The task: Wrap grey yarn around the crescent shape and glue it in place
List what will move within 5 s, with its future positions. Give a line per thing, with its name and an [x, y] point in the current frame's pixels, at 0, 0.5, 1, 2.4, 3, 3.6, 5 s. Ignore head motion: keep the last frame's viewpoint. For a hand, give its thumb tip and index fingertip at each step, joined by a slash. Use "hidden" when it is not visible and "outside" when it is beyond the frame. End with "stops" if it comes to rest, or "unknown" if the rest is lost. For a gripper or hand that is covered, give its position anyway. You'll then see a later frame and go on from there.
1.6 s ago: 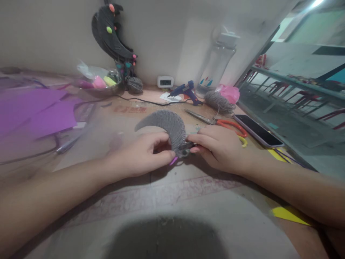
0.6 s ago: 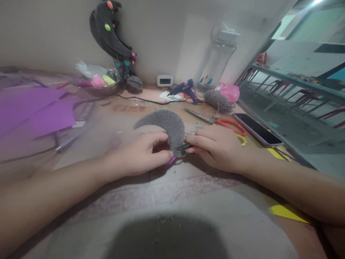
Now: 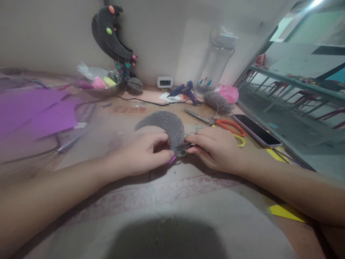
small thread snips with black blades: [188, 145] [187, 147] [189, 145] [190, 148] [188, 148] [189, 147] [197, 133]
left hand: [172, 153]/[162, 156] [170, 155]/[164, 157] [172, 153]/[163, 155] [175, 145]/[165, 160] [177, 144]/[167, 160] [177, 145]/[167, 161] [177, 154]/[167, 159]
right hand: [188, 150]/[185, 143] [187, 150]/[187, 145] [187, 151]/[184, 143] [189, 155]/[184, 146] [187, 152]/[187, 145] [187, 152]/[185, 146] [186, 140]/[196, 146]

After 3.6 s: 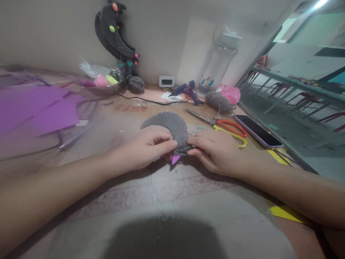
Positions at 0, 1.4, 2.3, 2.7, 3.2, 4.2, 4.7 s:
small thread snips with black blades: [191, 147] [199, 133] [199, 137] [199, 135] [192, 142] stops
left hand: [179, 144]/[169, 160] [179, 153]/[168, 157] [178, 148]/[171, 159] [180, 150]/[171, 158] [178, 150]/[168, 157] [173, 152]/[168, 156] [175, 151]/[167, 156]
right hand: [188, 152]/[186, 145] [188, 139]/[198, 145] [184, 144]/[188, 149] [188, 139]/[190, 144] [192, 143]/[189, 139] [191, 146]/[191, 141] [191, 148]/[189, 141]

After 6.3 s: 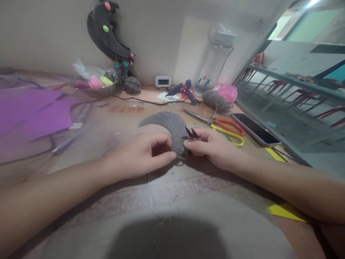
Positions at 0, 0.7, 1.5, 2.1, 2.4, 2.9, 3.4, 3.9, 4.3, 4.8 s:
small thread snips with black blades: [195, 137] [194, 136] [193, 139] [194, 140] [197, 139] [188, 142] stops
left hand: [176, 155]/[165, 158] [172, 147]/[165, 161] [171, 144]/[163, 159] [170, 150]/[164, 157] [175, 151]/[166, 154] stops
right hand: [182, 147]/[185, 149] [182, 145]/[185, 148] [181, 145]/[186, 149] [183, 145]/[186, 149] [185, 143]/[188, 142] [188, 143]/[186, 139] [188, 147]/[188, 142] stops

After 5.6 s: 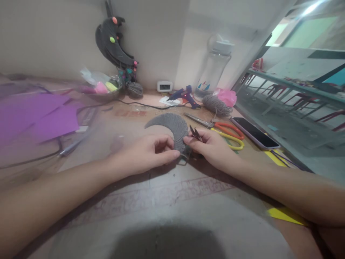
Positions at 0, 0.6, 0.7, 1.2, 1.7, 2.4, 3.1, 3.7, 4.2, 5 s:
grey yarn-wrapped crescent: [176, 126] [176, 125] [175, 126] [173, 127] [175, 125] [174, 121] [173, 124] [162, 114] [163, 116] [159, 115]
small thread snips with black blades: [197, 137] [197, 138] [195, 140] [193, 141] [196, 141] [188, 143] [186, 144] [172, 108] stops
left hand: [181, 153]/[171, 158] [178, 147]/[168, 159] [178, 148]/[168, 159] [178, 151]/[170, 160] [177, 152]/[168, 159] [177, 151]/[168, 155] [177, 152]/[168, 156] [171, 136]/[163, 144] [172, 137]/[164, 142] [171, 134]/[162, 145]
right hand: [182, 140]/[188, 146] [182, 140]/[190, 150] [182, 141]/[188, 151] [180, 146]/[186, 153] [182, 144]/[189, 152] [189, 144]/[186, 141] [187, 146]/[186, 143] [194, 109]/[189, 96] unknown

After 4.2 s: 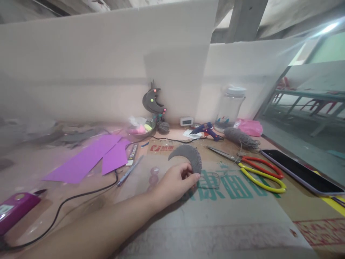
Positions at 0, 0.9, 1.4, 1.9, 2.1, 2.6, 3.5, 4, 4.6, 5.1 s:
grey yarn-wrapped crescent: [190, 154] [187, 154] [180, 155] [179, 152] [181, 151] [183, 165] [180, 146] [178, 146] [175, 150] [175, 150]
blue hot glue gun: [204, 129] [204, 129] [204, 129] [204, 129] [204, 129] [204, 129] [205, 129] [213, 121] [228, 167] [225, 173]
left hand: [200, 174]/[193, 179] [199, 172]/[191, 182] [190, 160]/[186, 174] unknown

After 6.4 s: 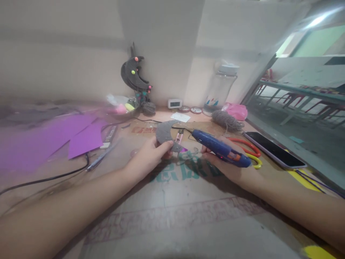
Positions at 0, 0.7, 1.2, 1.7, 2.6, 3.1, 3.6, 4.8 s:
blue hot glue gun: [218, 148] [191, 153] [220, 146] [214, 157] [212, 157] [212, 156] [213, 155] [216, 98]
right hand: [203, 153]/[206, 151] [187, 157]/[186, 151] [207, 154]/[207, 152] [201, 165]/[210, 164] [199, 165]/[210, 165] [200, 163]/[211, 164] [200, 162]/[213, 163] [211, 105]/[212, 104]

